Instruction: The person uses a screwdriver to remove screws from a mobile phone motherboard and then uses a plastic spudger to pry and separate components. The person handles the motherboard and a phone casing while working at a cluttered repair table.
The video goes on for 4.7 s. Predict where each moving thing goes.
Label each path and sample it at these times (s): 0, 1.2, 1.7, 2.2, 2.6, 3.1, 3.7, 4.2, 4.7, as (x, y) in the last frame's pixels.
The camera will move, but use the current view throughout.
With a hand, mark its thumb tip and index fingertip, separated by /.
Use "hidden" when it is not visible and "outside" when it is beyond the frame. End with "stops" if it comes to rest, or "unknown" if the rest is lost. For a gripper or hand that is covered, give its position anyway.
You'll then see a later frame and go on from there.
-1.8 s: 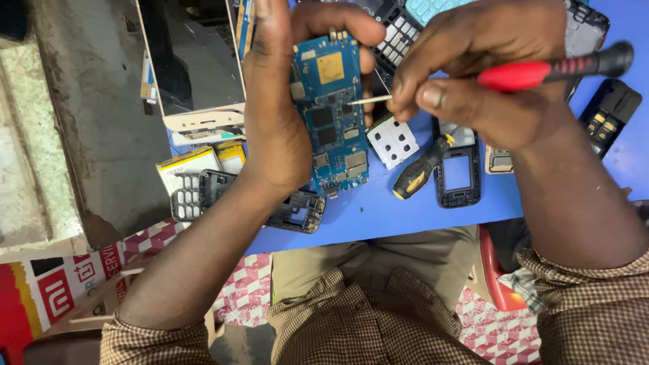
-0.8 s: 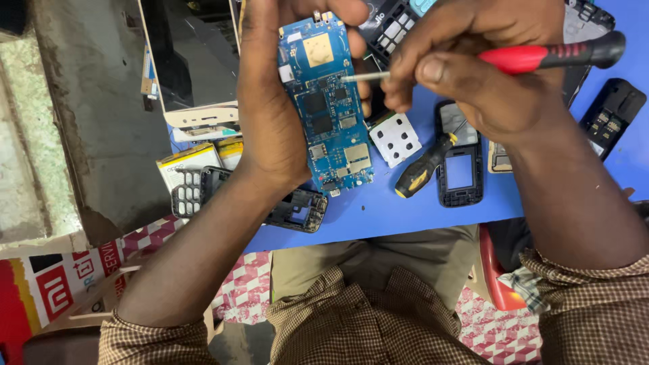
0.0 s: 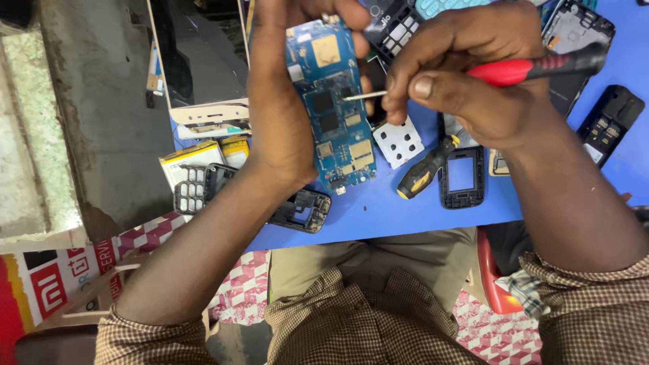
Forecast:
blue phone motherboard: (332, 104) (329, 97) (326, 97) (325, 95) (329, 97) (327, 97) (329, 97) (322, 95) (298, 86)
red and black screwdriver: (479, 77) (448, 120) (438, 123) (436, 118) (443, 107) (450, 121) (442, 129) (486, 91) (497, 105)
left hand: outside/(346, 27) outside/(335, 32) outside/(329, 29) outside/(325, 30) outside/(335, 29) outside/(333, 29) outside/(336, 28) outside/(324, 27) outside/(267, 24)
right hand: (420, 77)/(407, 77) (392, 142)/(387, 121) (385, 145)/(381, 128) (386, 141)/(383, 125) (389, 133)/(390, 112) (401, 152)/(390, 137) (399, 162)/(388, 146) (431, 139)/(420, 121) (414, 123)/(414, 106)

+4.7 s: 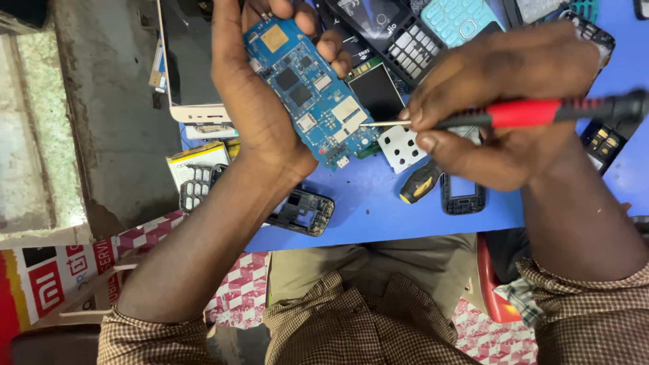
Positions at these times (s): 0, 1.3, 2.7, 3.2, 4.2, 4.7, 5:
blue phone motherboard: (307, 89) (293, 86) (305, 89) (301, 85) (301, 86) (286, 80) (285, 83)
red and black screwdriver: (504, 115) (439, 221) (474, 89) (463, 80) (433, 76) (446, 91) (430, 117)
left hand: outside/(280, 28) outside/(258, 26) outside/(296, 27) outside/(293, 23) outside/(303, 27) outside/(278, 28) (189, 0)/(267, 28)
right hand: (421, 129)/(423, 112) (373, 179)/(391, 182) (406, 119)/(407, 104) (404, 111)/(406, 98) (403, 95)/(399, 98) (388, 112)/(395, 103) (370, 130)/(376, 118)

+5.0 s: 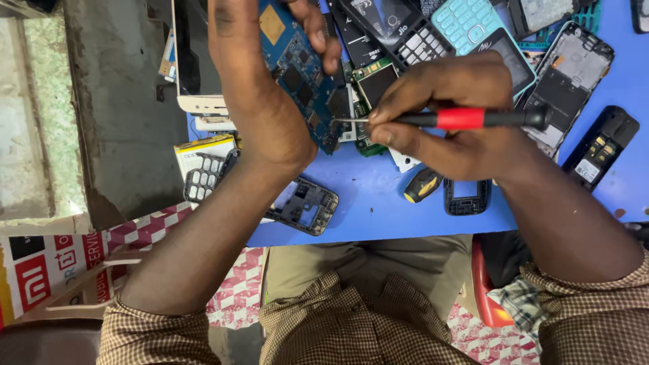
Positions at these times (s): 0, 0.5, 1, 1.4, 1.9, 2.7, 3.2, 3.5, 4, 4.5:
blue phone motherboard: (303, 79) (294, 73) (296, 70) (329, 80) (357, 94) (360, 93) (353, 98) (349, 100) (343, 96) (338, 93)
red and black screwdriver: (441, 119) (393, 176) (409, 170) (524, 80) (528, 67) (433, 136) (444, 126) (411, 144) (443, 146) (455, 132)
left hand: outside/(289, 25) outside/(269, 34) outside/(284, 32) outside/(350, 16) outside/(391, 17) (314, 7)/(386, 4) outside/(378, 13) outside/(379, 28) outside/(366, 28) outside/(357, 26)
right hand: (382, 129)/(388, 117) (366, 154)/(354, 146) (368, 152)/(373, 145) (469, 71)/(471, 53) (489, 65)/(482, 39) (399, 114)/(403, 107) (395, 108)/(404, 92) (380, 120)/(378, 119) (394, 132)/(393, 117) (406, 122)/(405, 105)

